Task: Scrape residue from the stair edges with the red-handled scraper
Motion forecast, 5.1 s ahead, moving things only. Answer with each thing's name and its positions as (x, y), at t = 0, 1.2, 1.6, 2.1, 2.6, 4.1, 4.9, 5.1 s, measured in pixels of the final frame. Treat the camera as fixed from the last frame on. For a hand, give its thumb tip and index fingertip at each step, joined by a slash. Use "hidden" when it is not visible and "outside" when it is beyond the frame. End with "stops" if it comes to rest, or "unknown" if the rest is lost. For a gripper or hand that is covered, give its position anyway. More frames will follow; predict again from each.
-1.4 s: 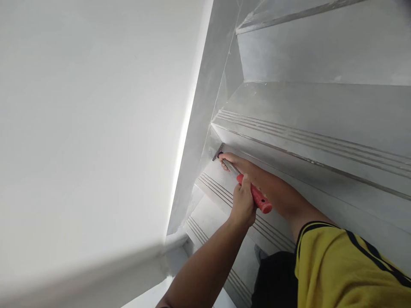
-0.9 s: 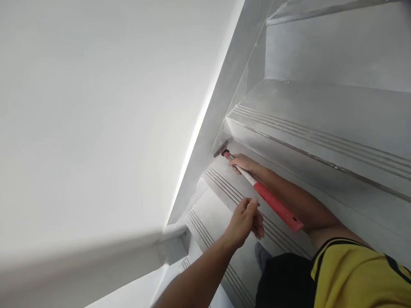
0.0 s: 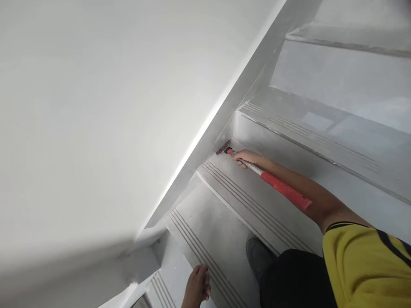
red-handled scraper: (263, 175) (255, 187) (255, 187) (246, 194) (240, 198) (245, 198) (247, 187) (259, 187)
left hand: (209, 259)/(208, 270) (193, 266)/(194, 273) (192, 268)/(194, 277) (192, 267)/(195, 274) (192, 264)/(193, 271) (196, 250)/(197, 256) (191, 249)/(193, 255) (190, 250)/(191, 255)
right hand: (233, 158)/(235, 157) (224, 169)/(222, 168) (219, 173)/(218, 172) (214, 177)/(216, 177) (211, 180)/(213, 180) (214, 178)/(212, 172) (220, 172)/(219, 162) (223, 167)/(221, 158)

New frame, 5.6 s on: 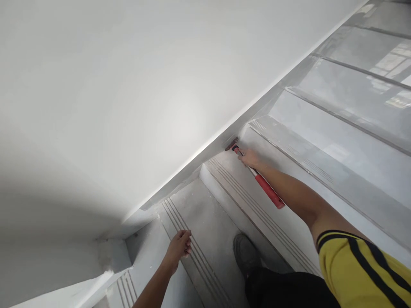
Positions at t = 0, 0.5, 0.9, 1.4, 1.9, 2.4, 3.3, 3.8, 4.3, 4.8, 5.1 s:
red-handled scraper: (257, 176) (256, 173) (254, 176) (248, 174) (256, 172) (256, 169) (255, 170) (246, 179) (250, 186) (262, 178) (257, 172)
right hand: (240, 158)/(237, 153) (242, 154)/(241, 147) (241, 155)/(240, 147) (240, 154)/(242, 146) (245, 151)/(247, 142) (246, 149)/(249, 139) (246, 146)/(248, 136) (234, 158)/(235, 149) (235, 163)/(236, 162) (246, 164)/(248, 161) (243, 156)/(245, 153)

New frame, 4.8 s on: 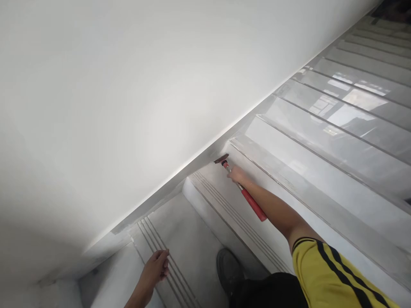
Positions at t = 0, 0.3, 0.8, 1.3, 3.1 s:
red-handled scraper: (243, 190) (239, 184) (241, 185) (242, 186) (201, 196)
left hand: (173, 247)/(169, 257) (174, 248)/(170, 258) (176, 248)/(173, 258) (177, 248)/(173, 262) outside
right hand: (229, 177)/(230, 174) (226, 170)/(227, 167) (225, 168)/(226, 167) (225, 169)/(226, 169) (199, 179)/(203, 178)

